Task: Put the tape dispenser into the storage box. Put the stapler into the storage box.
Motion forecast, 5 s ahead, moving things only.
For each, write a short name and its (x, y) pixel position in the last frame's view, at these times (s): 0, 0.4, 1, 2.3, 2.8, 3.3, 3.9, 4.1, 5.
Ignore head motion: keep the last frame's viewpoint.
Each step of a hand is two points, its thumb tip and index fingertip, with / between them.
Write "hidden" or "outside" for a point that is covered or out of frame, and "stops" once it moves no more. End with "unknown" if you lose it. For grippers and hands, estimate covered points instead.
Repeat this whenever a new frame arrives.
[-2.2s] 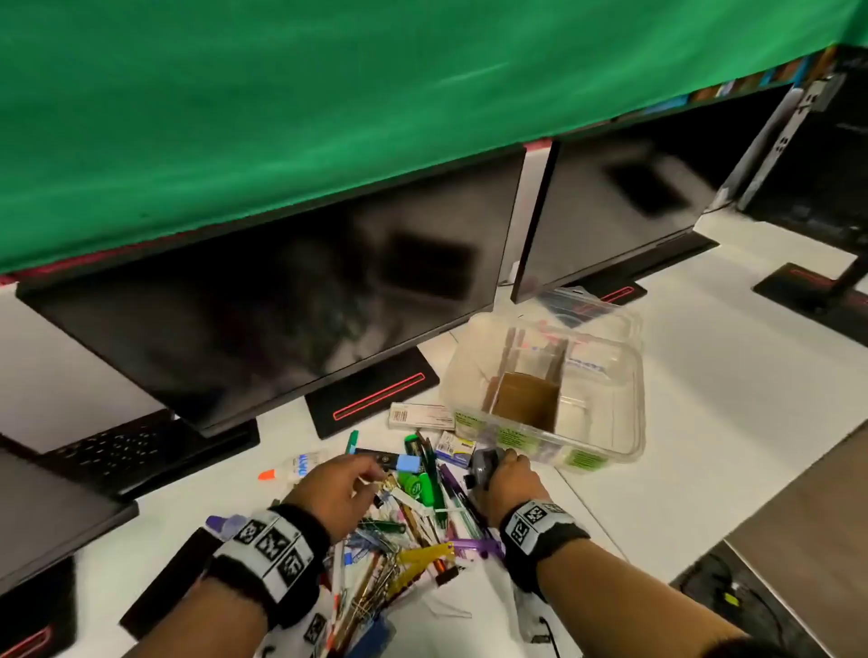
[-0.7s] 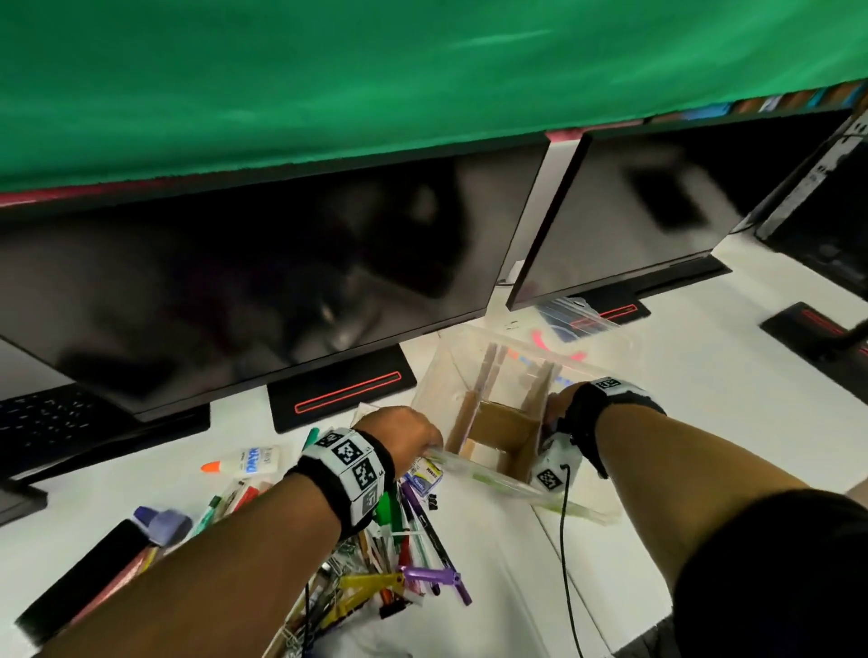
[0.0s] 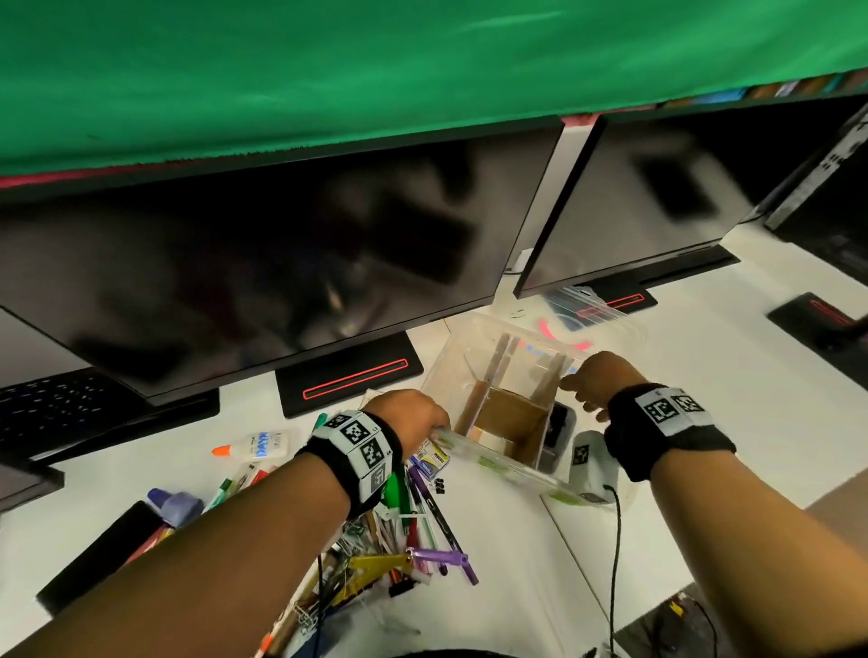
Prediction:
flat white staple box: (398, 405) (404, 404) hidden (612, 404) (587, 417) (585, 418) (587, 412) (577, 418) (588, 398)
black and red board eraser: (103, 558) (103, 558) (103, 558) (103, 558) (103, 558) (103, 558) (103, 558) (103, 558) (126, 540)
left hand: (430, 428)/(446, 430) (404, 392)/(418, 384) (408, 415)/(404, 407) (446, 433)/(459, 426) (443, 429)/(458, 429) (435, 431)/(454, 433) (437, 430)/(455, 433) (431, 436)/(458, 432) (127, 599)/(123, 538)
right hand: (558, 383)/(575, 398) (566, 491)/(561, 479) (575, 485)/(568, 487) (631, 400)/(637, 378) (583, 411)/(604, 395) (574, 413)/(604, 396) (593, 407)/(616, 403) (586, 424)/(595, 411) (546, 480)/(538, 471)

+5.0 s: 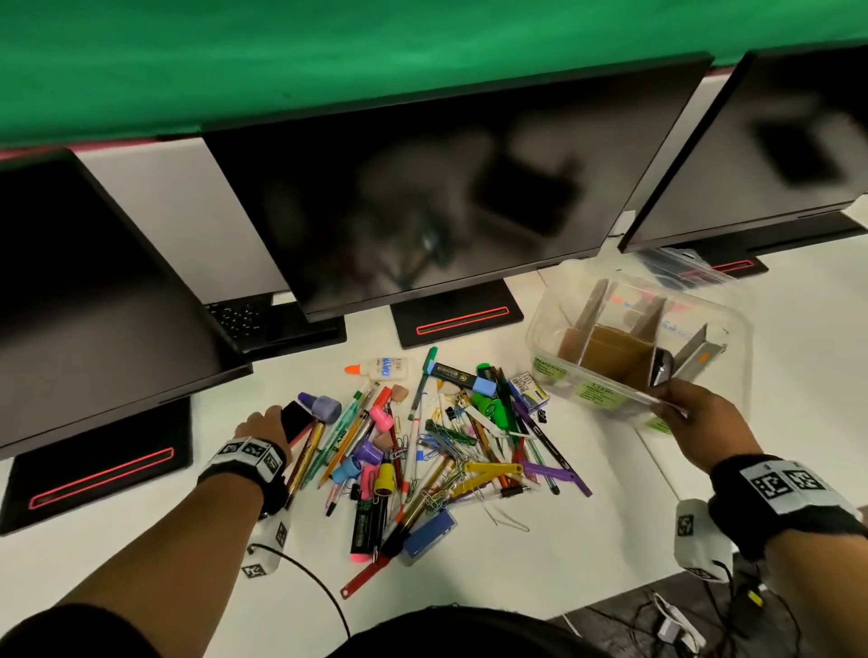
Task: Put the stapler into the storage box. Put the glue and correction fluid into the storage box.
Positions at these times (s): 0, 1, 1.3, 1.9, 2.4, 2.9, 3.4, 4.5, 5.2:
clear plastic storage box: (635, 347) (656, 324) (645, 340) (639, 340) (637, 337) (633, 336) (631, 337) stops
black and red board eraser: (290, 423) (624, 375) (703, 360) (662, 398) (666, 389) (659, 386) stops
small blue staple box: (529, 391) (529, 391) (529, 391) (529, 391) (529, 391) (531, 390) (486, 347) (664, 332) (633, 335)
left hand: (290, 469)/(283, 426) (628, 383)/(651, 332) (576, 376)/(579, 353) (568, 364)/(569, 362) (530, 332)/(532, 325) (547, 404)/(518, 373) (507, 365)/(483, 336) (671, 317)/(674, 313) (648, 294)/(653, 296)
right hand: (656, 408)/(647, 401) (674, 367)/(677, 355) (765, 335)/(769, 328) (695, 356)/(709, 347) (692, 378)/(705, 376) (675, 418)/(672, 416) (673, 418)/(672, 415) (678, 412)/(671, 408) (678, 415)/(679, 410)

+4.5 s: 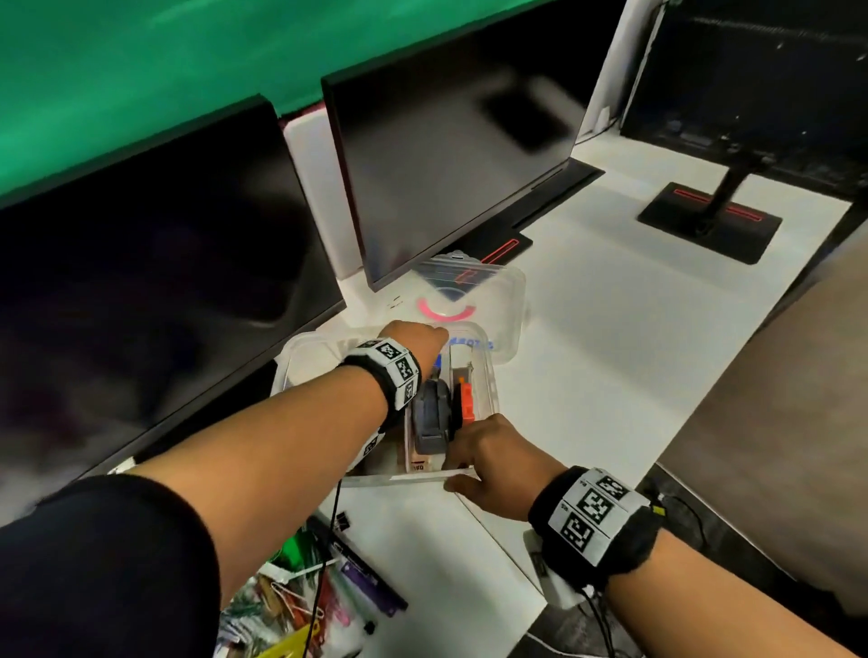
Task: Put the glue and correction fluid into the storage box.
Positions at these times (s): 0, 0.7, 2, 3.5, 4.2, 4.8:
clear plastic storage box: (393, 411) (395, 404) (357, 440) (357, 440) (357, 440) (346, 429)
small blue staple box: (438, 364) (404, 382) stops
white glue bottle with orange tip: (124, 557) (124, 557) (124, 557) (140, 541) hidden hidden
purple correction fluid bottle: (56, 590) (56, 590) (56, 590) (43, 592) (323, 473) (390, 469)
left hand: (426, 355)/(433, 345) (374, 356)/(386, 351) outside (37, 595)/(33, 581) (311, 472)/(319, 459) (385, 479)/(394, 464)
right hand: (443, 481)/(442, 472) (447, 480)/(450, 471) outside (121, 569)/(136, 531) (406, 452)/(407, 461) (419, 461)/(420, 452)

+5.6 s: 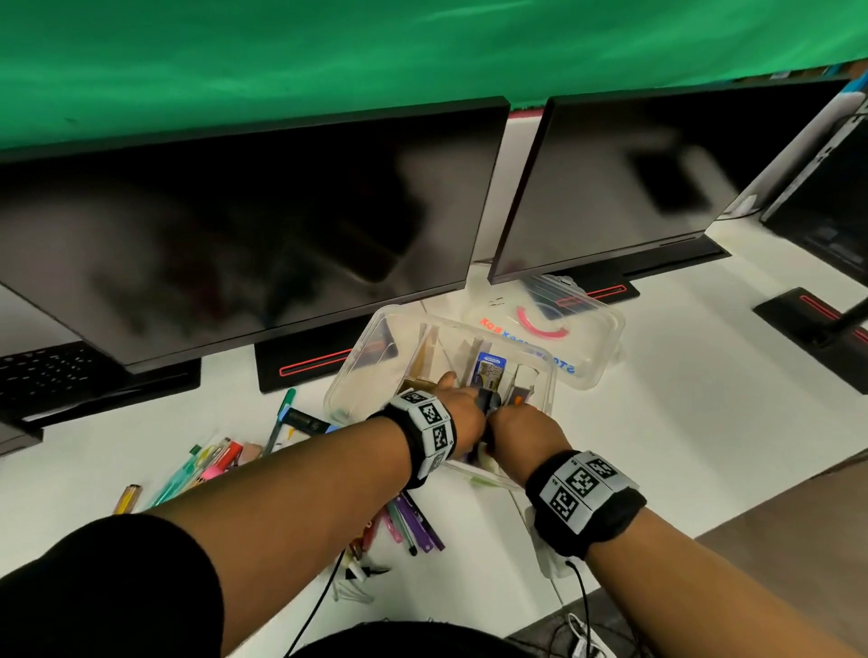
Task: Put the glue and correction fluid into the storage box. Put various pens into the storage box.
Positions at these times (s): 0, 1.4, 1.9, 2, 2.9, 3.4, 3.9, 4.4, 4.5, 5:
clear plastic storage box: (445, 381) (440, 399) (440, 399) (440, 399) (429, 395) (433, 398) (427, 401) (445, 399) stops
small blue stapler: hidden (272, 568) (312, 462) (336, 436) (487, 398) (480, 404) (485, 413) (491, 423) stops
bunch of purple, green and pink pens: (412, 522) (412, 522) (412, 522) (412, 522) (412, 522) (412, 522) (412, 522) (385, 479) (390, 478) (376, 460)
left hand: (469, 442)/(476, 429) (195, 612)/(163, 607) (218, 524)/(202, 512) (241, 473)/(238, 465) (346, 417)/(361, 415) (341, 423)/(359, 420) (336, 426)/(360, 415) (276, 458)/(346, 411) stops
right hand: (493, 437)/(491, 430) (263, 576)/(262, 562) (295, 485)/(309, 475) (321, 456)/(330, 450) (479, 390)/(496, 381) (477, 393)/(480, 393) (404, 379)/(419, 381) (383, 515)/(399, 504) (383, 515)/(397, 493) (386, 485)/(388, 475)

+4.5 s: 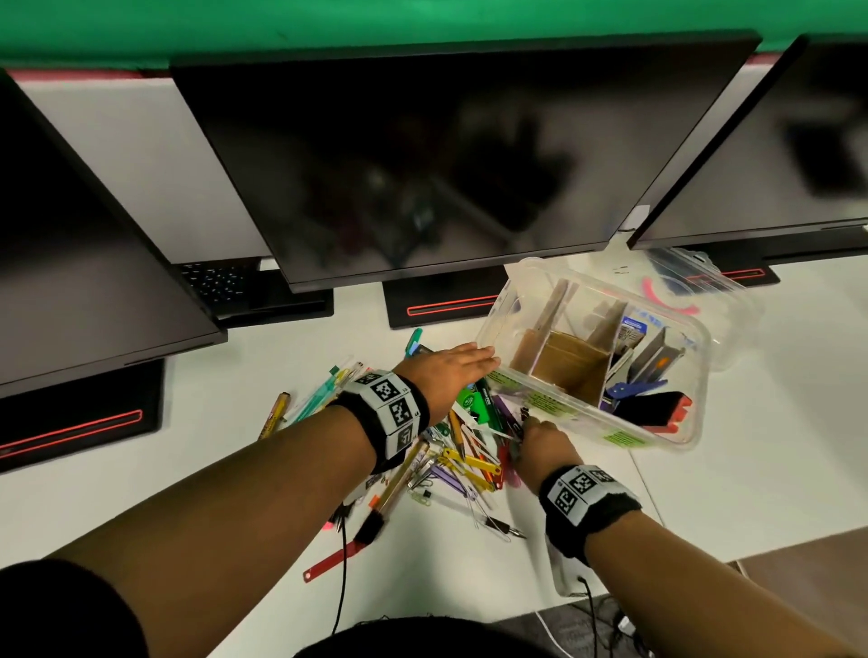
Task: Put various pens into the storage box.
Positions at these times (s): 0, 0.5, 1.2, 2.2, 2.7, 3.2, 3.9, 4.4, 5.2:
bunch of purple, green and pink pens: (514, 425) (502, 405) (476, 385) (459, 359) (471, 350) (447, 356) (452, 386) (425, 377) (464, 345)
bunch of teal, white and gold pens: (319, 395) (319, 395) (316, 398) (296, 391) (305, 363) (291, 374) (326, 384) (329, 388) (333, 365)
left hand: (434, 385)/(501, 351) (426, 384)/(499, 354) (291, 409)/(299, 392) (283, 425)/(272, 410) (303, 388)/(289, 372) (284, 391)/(273, 389) (315, 406)/(309, 398) (319, 422)/(311, 407) (324, 409)/(323, 409)
right hand: (514, 456)/(524, 439) (519, 429)/(516, 421) (475, 407)/(489, 403) (449, 377)/(459, 372) (448, 368)/(444, 359) (442, 339)/(437, 337) (433, 386)/(424, 389) (426, 352)/(407, 352) (457, 317)/(445, 320)

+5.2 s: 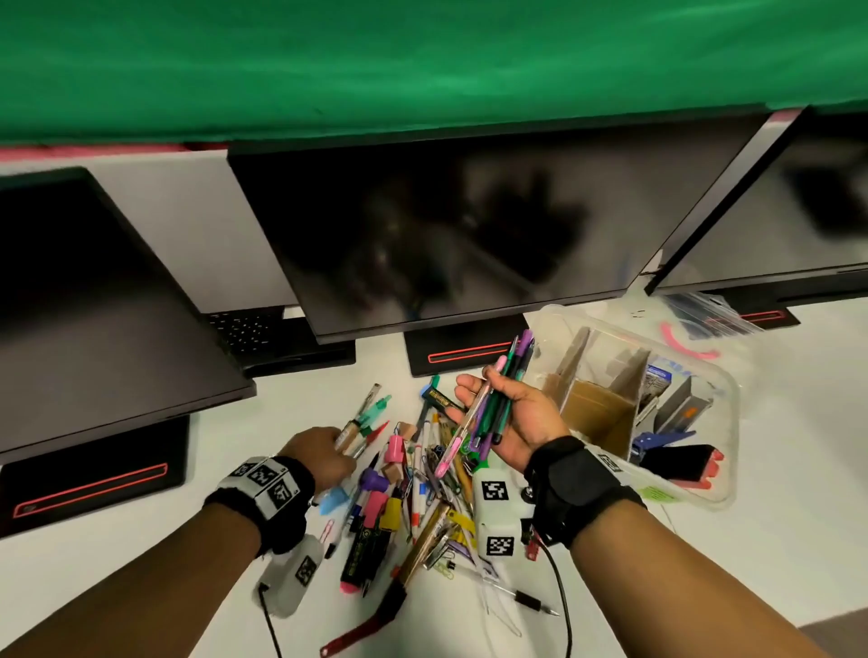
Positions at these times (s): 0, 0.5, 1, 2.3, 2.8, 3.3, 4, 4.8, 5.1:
bunch of purple, green and pink pens: (494, 402) (510, 382) (491, 408) (527, 379) (536, 391) stops
bunch of teal, white and gold pens: (361, 421) (462, 369) (456, 395) (475, 355) (545, 343) (548, 377) stops
black highlighter with blue cap: (442, 402) (442, 402) (442, 402) (442, 402) (442, 402) (442, 402) (426, 392) (424, 380) (460, 359)
left hand: (351, 465)/(349, 464) (493, 413)/(490, 411) (475, 449)/(474, 444) (495, 392)/(489, 390) (571, 367)/(557, 362) (488, 373)/(499, 372) (342, 455)/(339, 442) (373, 462)/(362, 456) (386, 475)/(372, 467)
right hand: (485, 372)/(474, 377) (505, 365)/(480, 364) (486, 391)/(463, 391) (540, 351)/(536, 365) (586, 440)/(577, 431) (533, 422)/(528, 432) (448, 406)/(446, 386) (421, 396)/(429, 398) (444, 373)/(452, 382)

